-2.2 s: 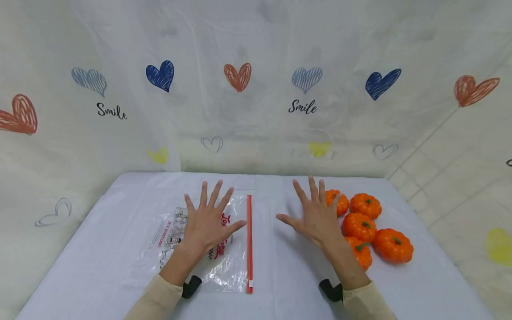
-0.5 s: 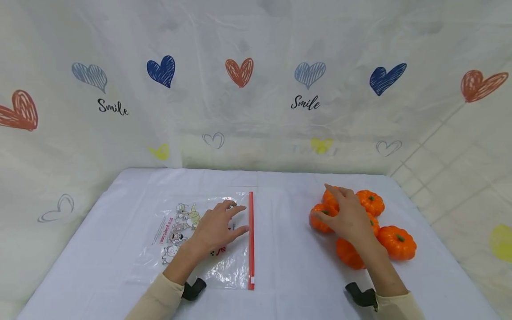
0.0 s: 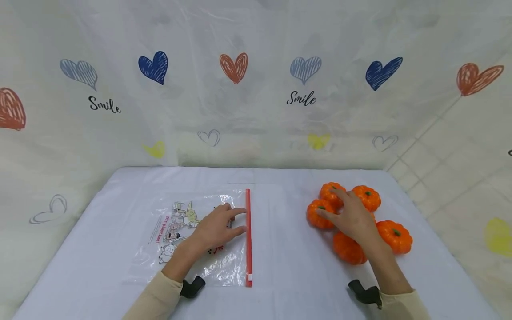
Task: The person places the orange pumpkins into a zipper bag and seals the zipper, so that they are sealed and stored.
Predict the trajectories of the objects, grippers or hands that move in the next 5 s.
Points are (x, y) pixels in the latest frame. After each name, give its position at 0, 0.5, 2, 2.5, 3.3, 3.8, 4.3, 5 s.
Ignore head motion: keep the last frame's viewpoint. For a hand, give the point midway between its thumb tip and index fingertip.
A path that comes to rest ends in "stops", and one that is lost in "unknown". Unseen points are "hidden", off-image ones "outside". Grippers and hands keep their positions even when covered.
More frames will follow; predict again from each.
clear printed zipper bag with red seal: (196, 236) (195, 236) (193, 228) (196, 222) stops
small orange pumpkin: (321, 213) (321, 214) (316, 211) (307, 205) (288, 203) (276, 202) (269, 200) (261, 198)
right hand: (331, 202) (329, 210) (323, 210) (318, 204) (300, 203) (288, 201) (281, 199) (273, 198)

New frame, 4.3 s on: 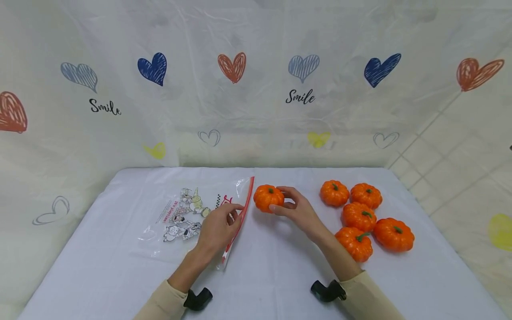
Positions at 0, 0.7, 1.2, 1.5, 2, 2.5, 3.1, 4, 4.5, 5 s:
small orange pumpkin: (269, 198) (261, 197) (258, 200) (259, 202) (260, 205) (260, 207) (257, 206) (252, 204) stops
right hand: (281, 197) (273, 197) (270, 199) (270, 201) (270, 203) (270, 205) (267, 204) (265, 203) stops

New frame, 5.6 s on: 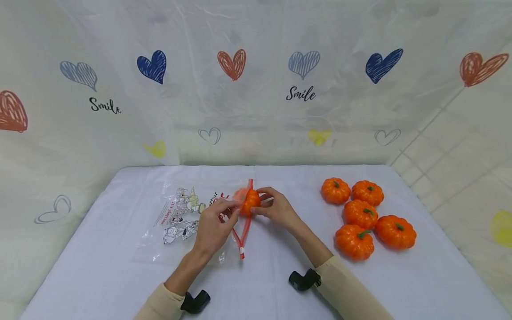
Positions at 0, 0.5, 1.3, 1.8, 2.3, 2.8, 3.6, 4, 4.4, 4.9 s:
right hand: (261, 201) (259, 201) (258, 200) (257, 199) (257, 200) (257, 200) (287, 184) (303, 177) (312, 175) (319, 175)

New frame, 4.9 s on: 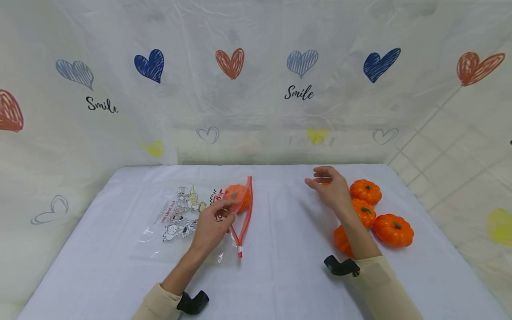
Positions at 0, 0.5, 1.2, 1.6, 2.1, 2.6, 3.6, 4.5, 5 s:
small orange pumpkin: (334, 190) (334, 190) (334, 190) (334, 190) (333, 190) (328, 191) (316, 194) (301, 196) (296, 196)
right hand: (317, 175) (324, 175) (334, 176) (339, 178) (341, 181) (338, 182) (327, 190) (311, 193) (304, 191)

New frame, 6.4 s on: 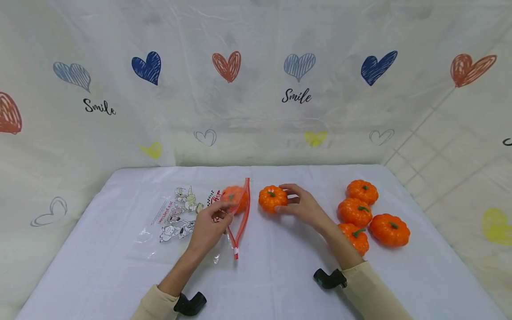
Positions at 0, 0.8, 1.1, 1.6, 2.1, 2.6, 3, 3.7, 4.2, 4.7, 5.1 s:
small orange pumpkin: (273, 199) (264, 201) (261, 202) (258, 204) (255, 205) (252, 206) (250, 205) (246, 204) (243, 203) (241, 201) (240, 201)
right hand: (285, 197) (276, 199) (273, 200) (269, 202) (265, 203) (263, 205) (261, 203) (258, 203) (257, 203) stops

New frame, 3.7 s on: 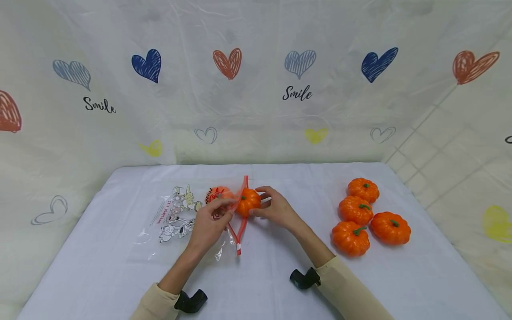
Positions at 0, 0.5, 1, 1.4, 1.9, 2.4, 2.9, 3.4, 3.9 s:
right hand: (259, 202) (257, 202) (255, 200) (255, 199) (255, 199) (262, 197) (273, 193) (283, 191) (293, 187)

